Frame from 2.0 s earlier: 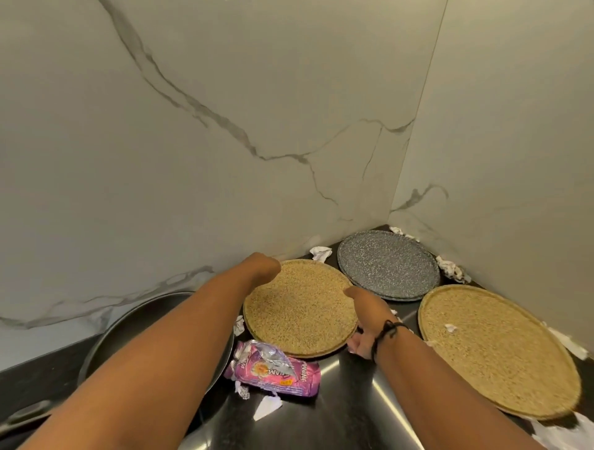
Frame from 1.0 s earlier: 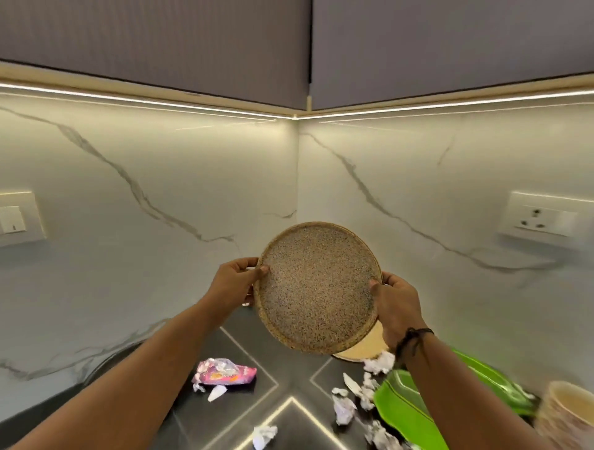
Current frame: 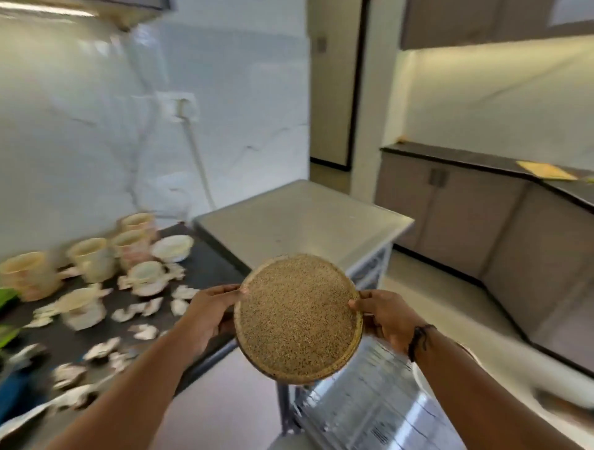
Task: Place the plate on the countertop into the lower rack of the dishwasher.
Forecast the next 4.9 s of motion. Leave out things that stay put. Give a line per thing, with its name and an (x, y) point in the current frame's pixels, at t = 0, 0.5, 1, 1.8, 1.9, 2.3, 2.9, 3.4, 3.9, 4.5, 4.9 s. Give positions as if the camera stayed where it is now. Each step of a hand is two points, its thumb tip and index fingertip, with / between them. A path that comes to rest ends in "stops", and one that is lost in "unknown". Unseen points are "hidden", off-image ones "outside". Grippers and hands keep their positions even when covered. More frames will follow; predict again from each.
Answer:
tan speckled plate: (298, 318) (499, 366) (496, 382) (449, 373) (451, 372) (452, 376) (442, 375) (443, 380) stops
left hand: (248, 296)/(251, 292) (456, 328)/(452, 325) (454, 350)/(453, 346) (423, 352)/(422, 348) (425, 351)/(424, 347) (424, 353)/(424, 349) (418, 353)/(417, 349) (408, 369)/(403, 364) (397, 385)/(391, 378) outside outside
right hand: (351, 307)/(347, 304) (563, 372)/(557, 368) (551, 406)/(561, 413) (484, 391)/(488, 397) (485, 390)/(489, 396) (484, 396)/(490, 399) (476, 394)/(480, 398) (475, 401)/(479, 395) (449, 404)/(452, 390) (292, 448)/(281, 404) outside

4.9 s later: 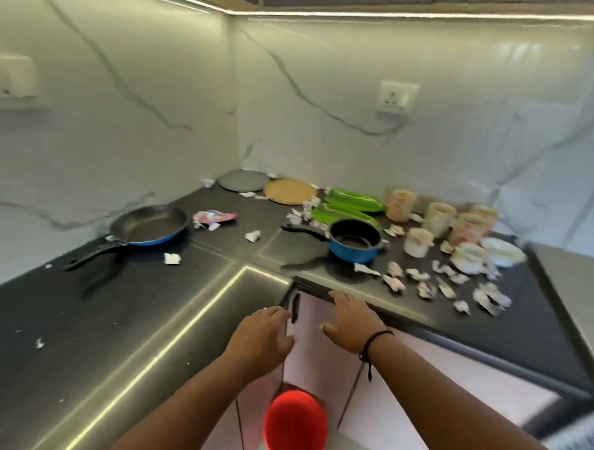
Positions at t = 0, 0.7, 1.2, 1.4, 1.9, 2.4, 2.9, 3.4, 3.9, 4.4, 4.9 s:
tan speckled plate: (291, 191) (291, 191) (291, 191) (291, 191) (293, 193) (310, 148) (351, 137) (536, 243) outside outside outside
left hand: (299, 333)/(294, 308) (280, 217)/(271, 211) (271, 188)/(271, 190) (268, 181)/(271, 182) (271, 184)/(264, 185) (282, 141)/(288, 135) (311, 138)/(316, 133) (488, 214)/(480, 216) outside outside outside
right hand: (321, 323)/(331, 288) (308, 201)/(314, 191) (307, 187)/(310, 182) (309, 187)/(314, 184) (311, 188)/(312, 188) (336, 147)/(335, 148) (390, 150)/(395, 147) outside outside outside outside

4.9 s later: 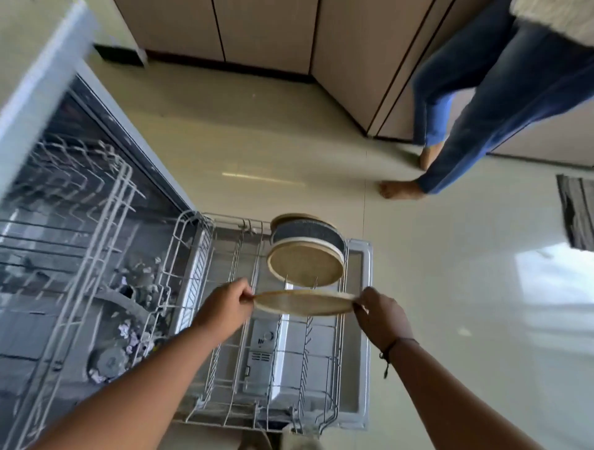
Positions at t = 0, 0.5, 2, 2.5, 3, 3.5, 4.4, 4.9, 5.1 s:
tan speckled plate: (304, 302) (301, 268) (300, 295) stops
left hand: (251, 306)/(251, 303) (260, 267)/(257, 264) (257, 438)/(253, 396) outside unknown
right hand: (357, 303)/(362, 307) (341, 271)/(344, 274) (327, 381)/(327, 351) outside unknown

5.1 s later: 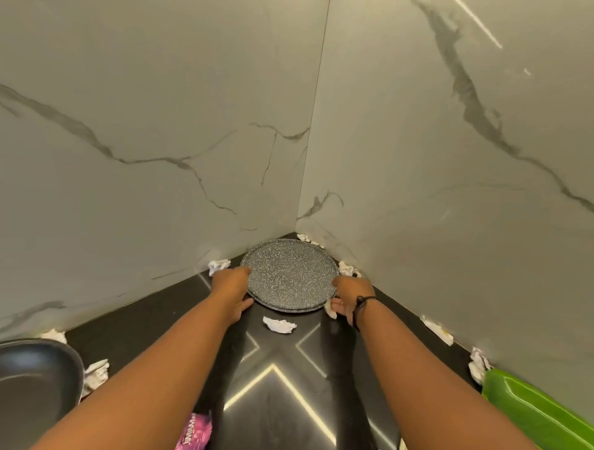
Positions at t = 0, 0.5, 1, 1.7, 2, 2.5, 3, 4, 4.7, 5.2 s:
gray speckled plate: (291, 275) (284, 278) (506, 397) hidden hidden hidden hidden hidden hidden hidden
left hand: (251, 270)/(242, 269) (242, 271)/(236, 270) (326, 322)/(330, 336) unknown
right hand: (330, 286)/(331, 286) (327, 286)/(324, 294) outside unknown

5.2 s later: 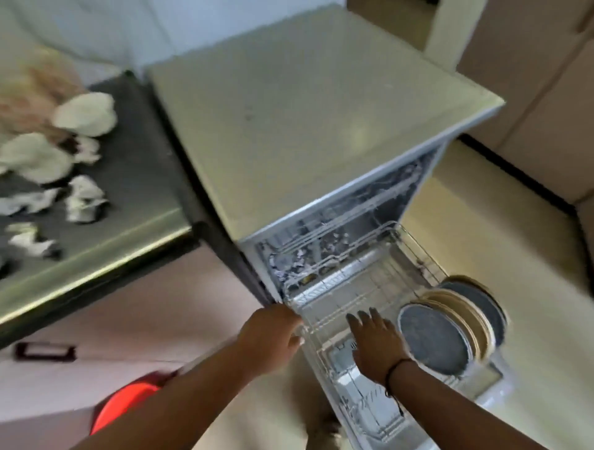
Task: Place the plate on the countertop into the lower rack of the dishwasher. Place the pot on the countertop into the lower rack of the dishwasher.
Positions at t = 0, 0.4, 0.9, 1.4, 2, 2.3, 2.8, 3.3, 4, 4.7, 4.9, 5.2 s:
blue frying pan: hidden outside outside outside outside outside outside outside (425, 155) (385, 296) (356, 303) (338, 299)
left hand: (302, 334)/(301, 319) outside unknown
right hand: (354, 340)/(350, 306) outside/(123, 411) outside outside outside outside outside outside (484, 319)/(483, 301) (429, 356)/(436, 340) (391, 348)/(393, 335) (362, 333)/(364, 322)

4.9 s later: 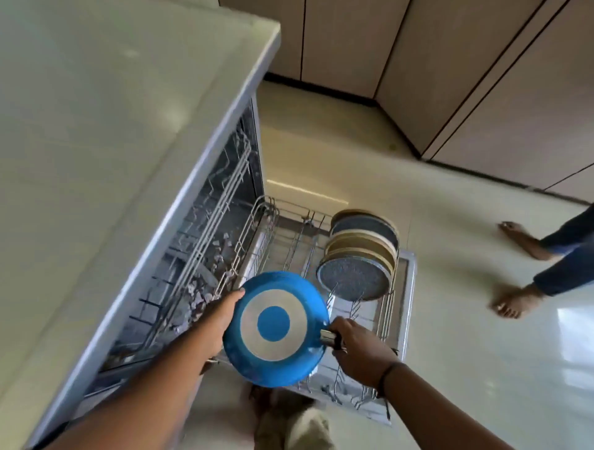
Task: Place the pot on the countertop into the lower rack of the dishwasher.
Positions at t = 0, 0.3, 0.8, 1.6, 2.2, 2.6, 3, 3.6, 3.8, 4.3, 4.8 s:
blue frying pan: (276, 328) (257, 319) (250, 313) (249, 314) (243, 316) (243, 316) (243, 316) (243, 316) hidden hidden hidden
left hand: (245, 291)/(254, 308) (229, 290)/(233, 304) (232, 281)/(228, 301) (236, 295)/(222, 305) (249, 316)/(227, 303) (282, 368)/(261, 338) outside unknown
right hand: (335, 345)/(328, 328) (300, 333)/(295, 320) (289, 327)/(283, 317) (289, 307)/(279, 298) (297, 323)/(291, 300) (315, 350)/(309, 316) outside/(247, 382) unknown

